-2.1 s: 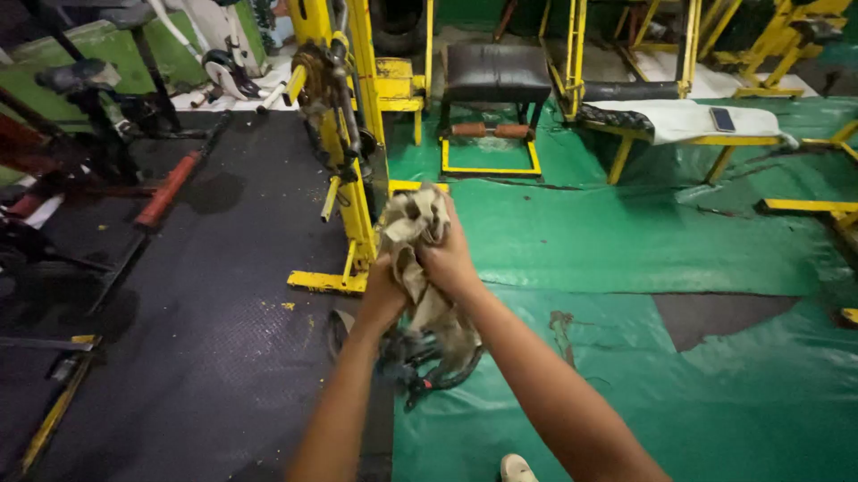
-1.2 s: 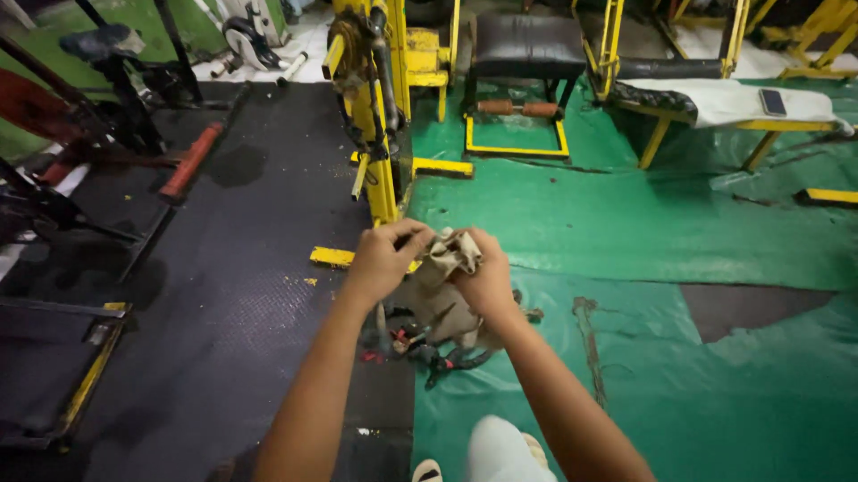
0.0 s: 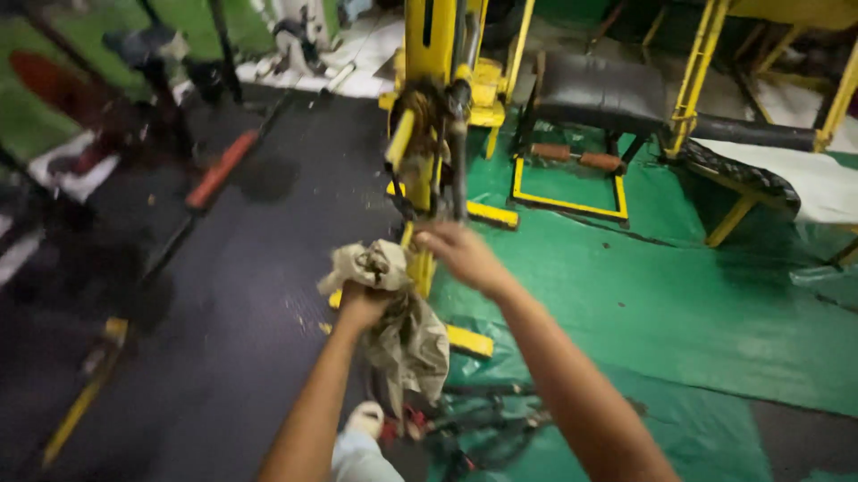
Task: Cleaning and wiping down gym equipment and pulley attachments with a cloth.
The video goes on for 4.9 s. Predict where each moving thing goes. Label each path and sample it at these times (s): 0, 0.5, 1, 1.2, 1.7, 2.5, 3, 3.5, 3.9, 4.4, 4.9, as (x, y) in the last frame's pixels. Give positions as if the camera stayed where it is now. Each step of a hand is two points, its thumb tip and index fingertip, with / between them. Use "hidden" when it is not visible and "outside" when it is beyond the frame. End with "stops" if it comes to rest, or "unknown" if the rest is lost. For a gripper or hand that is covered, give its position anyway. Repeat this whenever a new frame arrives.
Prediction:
beige cleaning cloth: (391, 311) (333, 237) (373, 227) (370, 226) (345, 256) (298, 297) (306, 318) (300, 336) (278, 323) (265, 339) (269, 334)
brown rope bundle: (418, 118) (429, 127) (406, 140) (386, 154) (351, 184) (378, 290) (375, 265) (380, 260) (379, 236) stops
left hand: (402, 289)/(387, 260) (357, 239)/(349, 221) (389, 228)/(387, 212) (387, 229)/(386, 211) (354, 263)/(361, 241) (312, 293)/(309, 278) (325, 312)/(324, 308) (292, 313)/(310, 312) (294, 310)/(291, 305) (279, 326)/(274, 326) (273, 320)/(275, 319)
right hand: (424, 239)/(419, 228) (427, 147)/(438, 117) (412, 151)/(419, 130) (397, 169)/(399, 140) (367, 201)/(366, 167) (395, 299)/(402, 280) (390, 285)/(394, 271) (399, 273)/(403, 263) (398, 270)/(410, 273) (383, 265)/(407, 249) (315, 325)/(323, 317)

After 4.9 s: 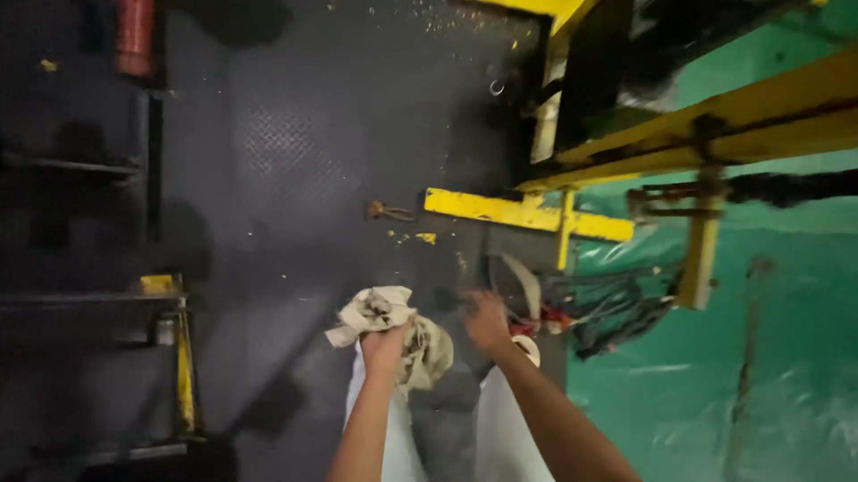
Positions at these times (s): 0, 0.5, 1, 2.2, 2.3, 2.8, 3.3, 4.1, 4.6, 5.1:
beige cleaning cloth: (395, 332) (323, 284) (322, 271) (439, 307) (437, 313) (431, 341) (534, 316) (842, 209) outside (576, 214)
dark blue-grey rope loop: hidden (341, 213) (349, 226) hidden hidden hidden (633, 324) outside outside (785, 121)
small brown knotted rope loop: (389, 210) (389, 210) (409, 202) (612, 293) (608, 290) (596, 260) hidden hidden hidden hidden
left hand: (395, 313)/(387, 300) (316, 283)/(313, 272) (333, 277)/(329, 269) (448, 328)/(448, 312) (444, 332)/(443, 317) (452, 356)/(450, 335) (532, 343)/(553, 301) (846, 276)/outside outside (600, 204)/(597, 180)
right hand: (462, 313)/(466, 296) (390, 229)/(396, 226) (415, 202)/(416, 204) (608, 301)/(627, 291) (609, 299)/(625, 291) (617, 266)/(641, 261) (668, 354)/(652, 347) outside (852, 216)/outside (740, 314)/(764, 287)

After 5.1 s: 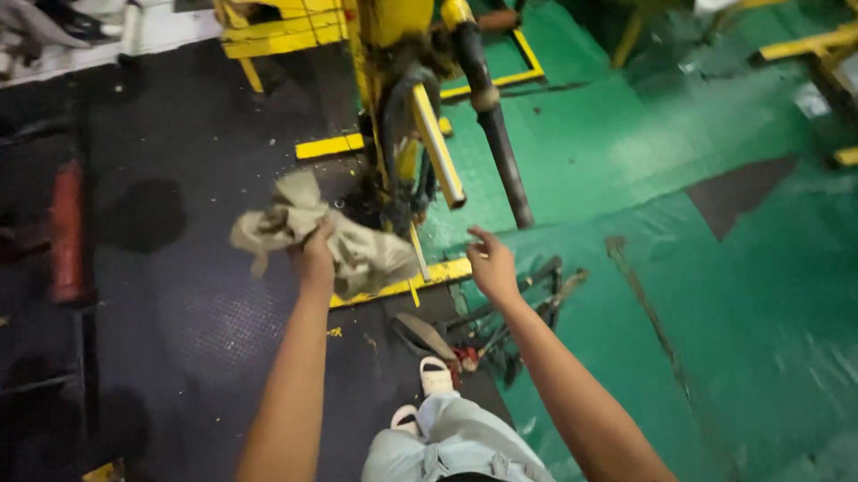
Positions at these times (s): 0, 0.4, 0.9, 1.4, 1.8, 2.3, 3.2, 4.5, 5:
beige cleaning cloth: (322, 234) (409, 323) (470, 342) (612, 349) (581, 356) (553, 352) (565, 330) (831, 269) (721, 264)
black rope loop with tan knot: (499, 335) (499, 335) (499, 335) (499, 335) (499, 335) (499, 335) (561, 286) (649, 309) (668, 304)
left hand: (329, 222)/(325, 211) (424, 344)/(431, 338) (446, 317)/(449, 302) (502, 347)/(497, 346) (498, 369)/(494, 366) (496, 355)/(483, 339) (556, 337)/(545, 326) (670, 309)/(655, 304) (680, 298)/(670, 293)
right hand: (469, 249)/(472, 227) (428, 302)/(407, 302) (469, 342)/(459, 338) (626, 338)/(610, 339) (596, 350)/(581, 347) (563, 348)/(552, 350) (569, 318)/(561, 314) outside/(850, 217) (725, 257)/(710, 222)

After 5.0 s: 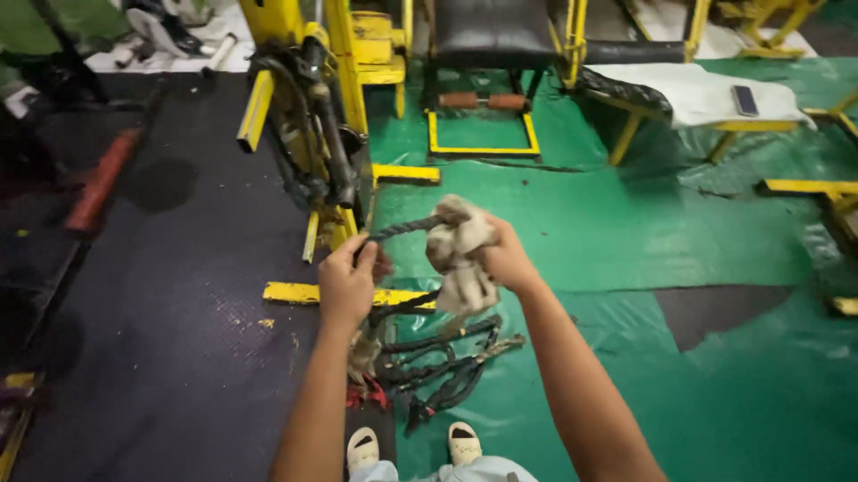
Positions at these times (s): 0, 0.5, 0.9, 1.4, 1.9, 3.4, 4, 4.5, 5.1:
beige cleaning cloth: (461, 254) (473, 240) (410, 286) (469, 273) (412, 285) (311, 210) (313, 248) (427, 344) (485, 393)
black rope loop with tan knot: (399, 268) (406, 248) (369, 241) (363, 220) (345, 176) (316, 137) (310, 146) (289, 147) (289, 147)
left hand: (375, 243)/(382, 245) (389, 239)/(385, 233) (346, 211)/(354, 223) (313, 212)/(319, 214) (390, 252)/(386, 244) (280, 187)/(280, 167) (290, 187)/(287, 181) (308, 255)/(302, 241) (391, 360)/(394, 356)
right hand: (464, 249)/(455, 215) (466, 223)/(465, 191) (420, 290)/(400, 258) (470, 280)/(465, 252) (405, 278)/(402, 260) (306, 155)/(314, 171) (303, 208)/(317, 208) (447, 303)/(444, 314) (508, 387)/(498, 384)

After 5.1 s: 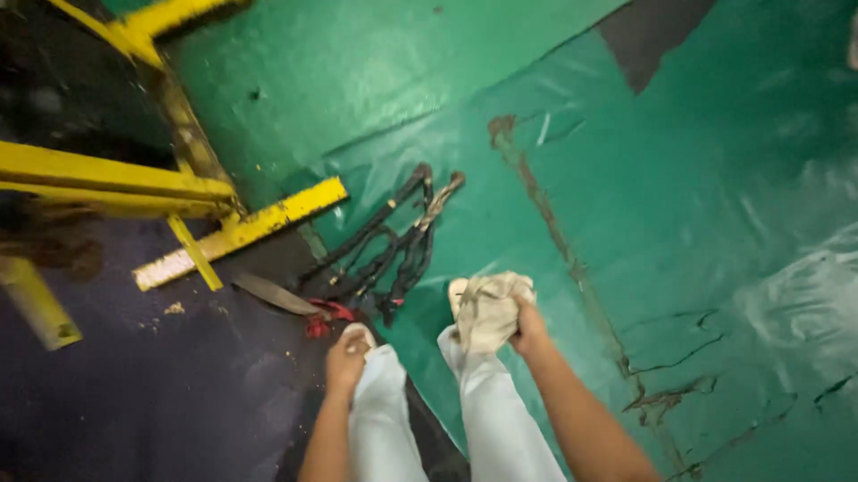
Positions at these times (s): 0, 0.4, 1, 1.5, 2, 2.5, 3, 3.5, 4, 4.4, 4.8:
beige cleaning cloth: (491, 311) (447, 310) (419, 270) (423, 270) (428, 266) (434, 265) (434, 316) (455, 327) (414, 448) outside outside
thin dark rope loop: (369, 252) (369, 252) (369, 252) (369, 252) (369, 252) (392, 245) (380, 283) (377, 343) outside outside outside
thick black rope with frayed end: (416, 248) (416, 248) (416, 248) (416, 248) (434, 220) (421, 338) stops
left hand: (364, 343)/(364, 330) (394, 293)/(393, 291) (427, 254)/(411, 239) (429, 248)/(420, 245) (426, 233)/(412, 230) (425, 229)/(424, 237) (383, 284)/(386, 285) (385, 364)/(375, 352) outside outside outside
right hand: (515, 293)/(500, 290) (456, 300)/(457, 299) (419, 279)/(426, 266) (423, 277)/(431, 267) (423, 280)/(435, 265) (429, 278)/(433, 268) (453, 304)/(447, 302) (468, 317)/(463, 296) (444, 458)/(421, 441) outside outside

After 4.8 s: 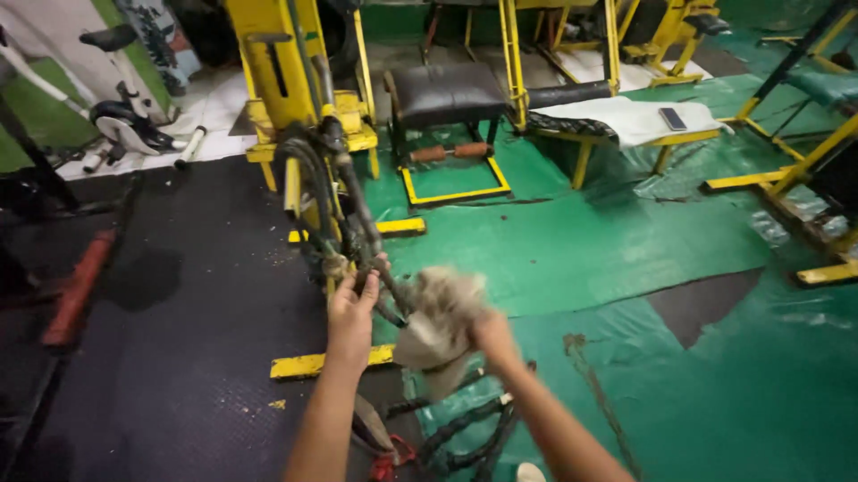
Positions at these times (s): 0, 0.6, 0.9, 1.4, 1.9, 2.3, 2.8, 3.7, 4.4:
beige cleaning cloth: (437, 321) (402, 292) (394, 283) (446, 270) (405, 298) (406, 289) (394, 335) (416, 362) (475, 363)
thin dark rope loop: (375, 295) (361, 269) (355, 284) (369, 313) (336, 350) (330, 304) (271, 287) (278, 286) (455, 280)
left hand: (372, 272)/(380, 258) (387, 281)/(372, 255) (405, 335)/(390, 296) (412, 332)/(388, 292) (402, 299)/(387, 280) (340, 321)/(347, 323) (320, 276)/(338, 275) (320, 278)/(333, 269) (434, 294)/(433, 288)
right hand: (464, 318)/(457, 309) (388, 302)/(391, 268) (393, 306)/(388, 272) (479, 258)/(452, 246) (399, 335)/(404, 292) (418, 260)/(410, 249) (414, 364)/(406, 341) (430, 334)/(425, 316) (494, 343)/(490, 350)

